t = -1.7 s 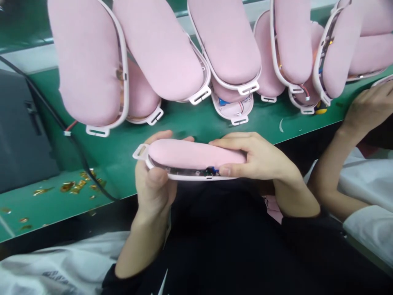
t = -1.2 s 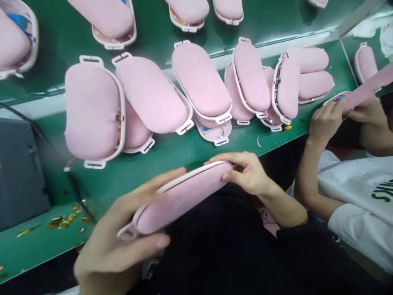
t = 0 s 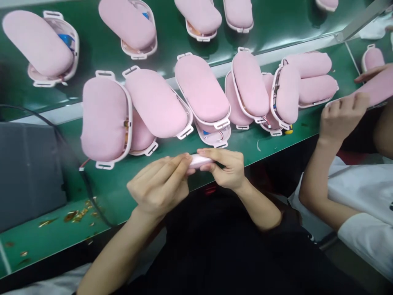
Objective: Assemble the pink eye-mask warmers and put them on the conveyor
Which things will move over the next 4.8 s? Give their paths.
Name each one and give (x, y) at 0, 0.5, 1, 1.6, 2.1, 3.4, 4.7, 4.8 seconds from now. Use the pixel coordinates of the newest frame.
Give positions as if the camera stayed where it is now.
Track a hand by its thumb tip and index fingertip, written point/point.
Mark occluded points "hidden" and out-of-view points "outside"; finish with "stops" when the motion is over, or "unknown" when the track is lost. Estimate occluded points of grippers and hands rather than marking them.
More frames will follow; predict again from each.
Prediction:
pink eye-mask warmer: (196, 161) (199, 180) (197, 184) (189, 184) (193, 180) outside (305, 22) (305, 22)
pink warmer base shell with battery: (239, 25) (239, 25) (239, 25) (239, 25) (239, 25) hidden (193, 221) (197, 224)
pink padded warmer cover: (238, 12) (238, 12) (238, 12) (238, 12) (238, 12) hidden (190, 201) (193, 203)
left hand: (187, 168)/(197, 160) (203, 199)/(202, 172) (182, 201)/(183, 189) (170, 202)/(174, 190) (179, 195)/(180, 192) (169, 174)/(156, 150) (204, 205)/(206, 182) (197, 207)/(201, 182)
right hand: (199, 167)/(195, 158) (203, 192)/(200, 175) (205, 190)/(198, 181) (193, 195)/(192, 187) (186, 193)/(184, 188) outside (178, 227)/(175, 184) (181, 227)/(175, 183)

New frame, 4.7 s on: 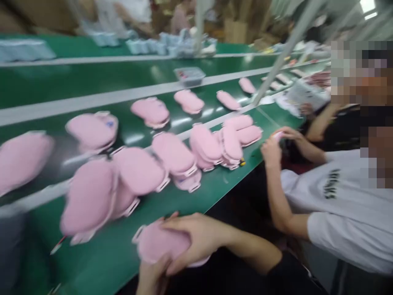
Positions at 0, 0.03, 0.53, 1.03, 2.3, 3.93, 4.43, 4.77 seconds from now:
pink warmer base shell with battery: (169, 251) (173, 252) (145, 244) (146, 233) (141, 240) (126, 247) (121, 250) (123, 250)
pink padded warmer cover: (167, 243) (170, 243) (166, 217) stops
left hand: (181, 242)/(182, 222) (175, 247)/(177, 224) (132, 249)/(152, 222) (131, 246)/(139, 224) (119, 263)/(138, 230) (109, 259)/(122, 233) (110, 267)/(107, 229) unknown
right hand: (158, 280)/(152, 234) (161, 277)/(152, 233) (174, 207)/(162, 203) (197, 229)/(190, 235) (172, 230)/(164, 236) (160, 260)/(154, 268) (152, 264)/(157, 267) (150, 278)/(152, 260)

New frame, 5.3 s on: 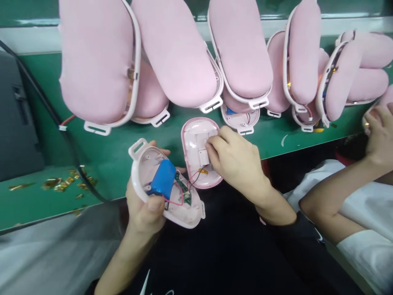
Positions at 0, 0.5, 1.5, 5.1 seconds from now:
pink warmer base shell with battery: (167, 187) (173, 185) (179, 188) (190, 213)
pink padded warmer cover: (203, 152) (207, 151) (210, 151) (242, 161)
left hand: (165, 200)/(157, 146) (169, 193)/(160, 144) (171, 199)/(165, 148) (188, 229)/(201, 154)
right hand: (210, 143)/(213, 147) (209, 143)/(216, 144) (203, 188)/(202, 189) (207, 187)/(198, 170)

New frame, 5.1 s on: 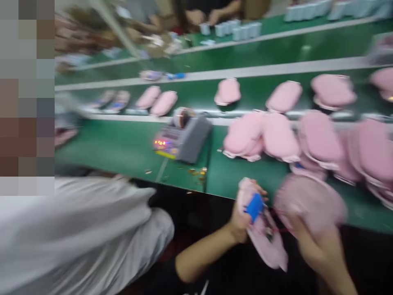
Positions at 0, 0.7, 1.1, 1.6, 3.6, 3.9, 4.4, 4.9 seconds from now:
pink warmer base shell with battery: (261, 223) (256, 220) (257, 226) (241, 232) (256, 216) (265, 215) (268, 216) (276, 228)
pink padded warmer cover: (309, 203) (262, 211) (260, 212) (245, 229) (262, 214) (270, 206) (272, 208) (281, 225)
left hand: (267, 223)/(272, 188) (254, 220)/(252, 190) (256, 216)/(254, 192) unknown
right hand: (279, 208)/(271, 196) (262, 226)/(260, 199) (253, 219)/(254, 194) (286, 232)/(262, 212) (272, 249)/(275, 196) (289, 236)/(275, 199) (284, 229)/(272, 200) (295, 217)/(288, 198)

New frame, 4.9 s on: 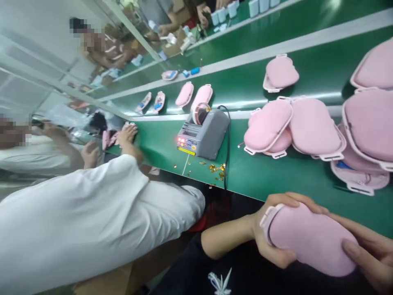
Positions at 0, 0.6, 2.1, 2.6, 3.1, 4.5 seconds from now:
pink warmer base shell with battery: (307, 243) (299, 225) (306, 234) (303, 242) (312, 201) (297, 210)
pink padded warmer cover: (313, 238) (310, 215) (312, 228) (309, 237) (313, 200) (300, 203)
left hand: (308, 271)/(299, 203) (298, 236)/(283, 184) (323, 263)/(306, 198) outside/(304, 238) (301, 206)/(305, 193) (284, 210)/(290, 198)
right hand: (334, 232)/(323, 207) (322, 246)/(314, 207) (338, 250)/(321, 210) unknown

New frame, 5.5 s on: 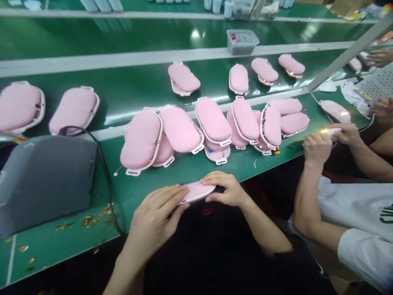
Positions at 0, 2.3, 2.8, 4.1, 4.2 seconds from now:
pink warmer base shell with battery: (196, 196) (206, 89) (229, 86) stops
pink padded warmer cover: (196, 191) (207, 84) (229, 83) stops
pink warmer base shell with battery: (238, 83) hidden (175, 211) (175, 200) (175, 200)
pink padded warmer cover: (238, 78) hidden (192, 184) (193, 181) (193, 181)
right hand: (202, 204)/(200, 185) (215, 107)/(207, 73) (200, 188)/(193, 174) (189, 208)/(188, 210) (190, 208)/(190, 211)

